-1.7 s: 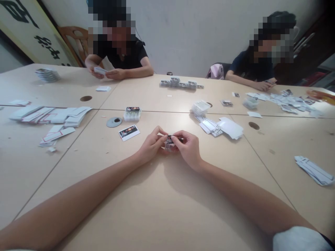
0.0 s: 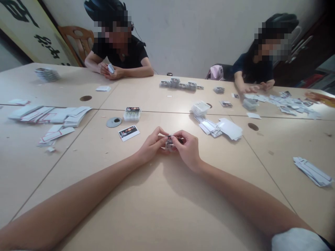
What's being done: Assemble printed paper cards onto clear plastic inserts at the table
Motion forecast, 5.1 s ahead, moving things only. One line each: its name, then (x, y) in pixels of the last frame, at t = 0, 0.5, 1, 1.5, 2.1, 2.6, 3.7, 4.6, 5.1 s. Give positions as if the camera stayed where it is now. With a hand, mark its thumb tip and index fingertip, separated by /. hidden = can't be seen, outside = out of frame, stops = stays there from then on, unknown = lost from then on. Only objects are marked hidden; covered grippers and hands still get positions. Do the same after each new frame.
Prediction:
right hand: (173, 137)/(172, 140) (173, 137)/(172, 140) (172, 137)/(172, 140) (173, 135)/(169, 138) (171, 133)/(169, 138) (174, 130)/(171, 139) (178, 138)/(177, 133) (178, 134)/(180, 131) (178, 133)/(180, 131)

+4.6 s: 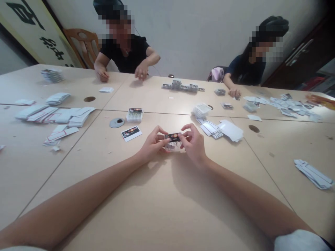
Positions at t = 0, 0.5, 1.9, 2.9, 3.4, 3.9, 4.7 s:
clear plastic case with black printed label: (174, 141) (173, 141) (176, 143) (192, 185) (188, 183) (177, 171) (123, 104)
left hand: (173, 139)/(166, 136) (173, 140)/(166, 136) (181, 137)/(168, 138) (222, 220)/(171, 182) (204, 213)/(165, 174) (180, 204)/(158, 163) (120, 100)/(118, 95)
right hand: (180, 135)/(182, 132) (180, 134)/(182, 132) (184, 133)/(182, 125) (222, 174)/(217, 156) (227, 172)/(214, 165) (204, 173)/(195, 154) (166, 151)/(163, 155)

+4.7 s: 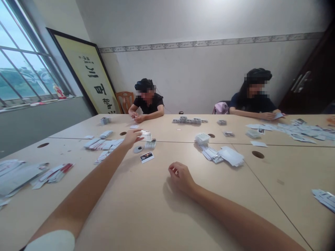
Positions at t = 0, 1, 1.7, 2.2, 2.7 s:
clear plastic case: (202, 138) (202, 138) (205, 135) (186, 138) (172, 164)
left hand: (145, 134)/(144, 131) (189, 137)/(190, 129) (207, 138)/(201, 132) (186, 142)/(184, 130) (171, 172)/(171, 157)
right hand: (172, 171)/(170, 174) (171, 167)/(169, 168) (166, 176)/(164, 169) (172, 168)/(169, 158) (175, 166)/(173, 155)

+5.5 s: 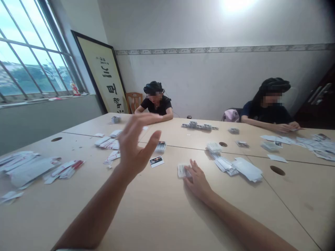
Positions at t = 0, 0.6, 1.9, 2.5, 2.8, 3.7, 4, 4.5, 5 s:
black and white printed card: (157, 162) (160, 160) (191, 162) (194, 159) (194, 159) (187, 165) (188, 163) (192, 164) (191, 166)
left hand: (155, 136)/(157, 125) (159, 163)/(160, 159) (190, 168)/(192, 162) (184, 163)/(184, 156) (185, 166)/(186, 157) (187, 168)/(190, 165) (187, 167)/(189, 165) (190, 170)/(192, 166) (189, 169)/(192, 170)
right hand: (187, 177)/(184, 167) (187, 178)/(184, 168) (193, 164)/(192, 172) (198, 161)/(196, 161) (198, 162)/(196, 161) (191, 168)/(188, 168) (190, 167)/(188, 169) (191, 166)/(191, 168) (191, 167)/(193, 169)

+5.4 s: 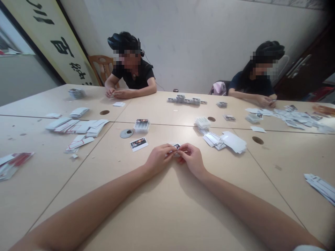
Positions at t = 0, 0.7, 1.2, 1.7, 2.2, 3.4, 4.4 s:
left hand: (175, 152)/(179, 152) (174, 151)/(178, 151) (173, 150)/(177, 152) (173, 151)/(175, 151) (172, 152)/(174, 152) (171, 151)/(173, 153) (175, 148)/(174, 147)

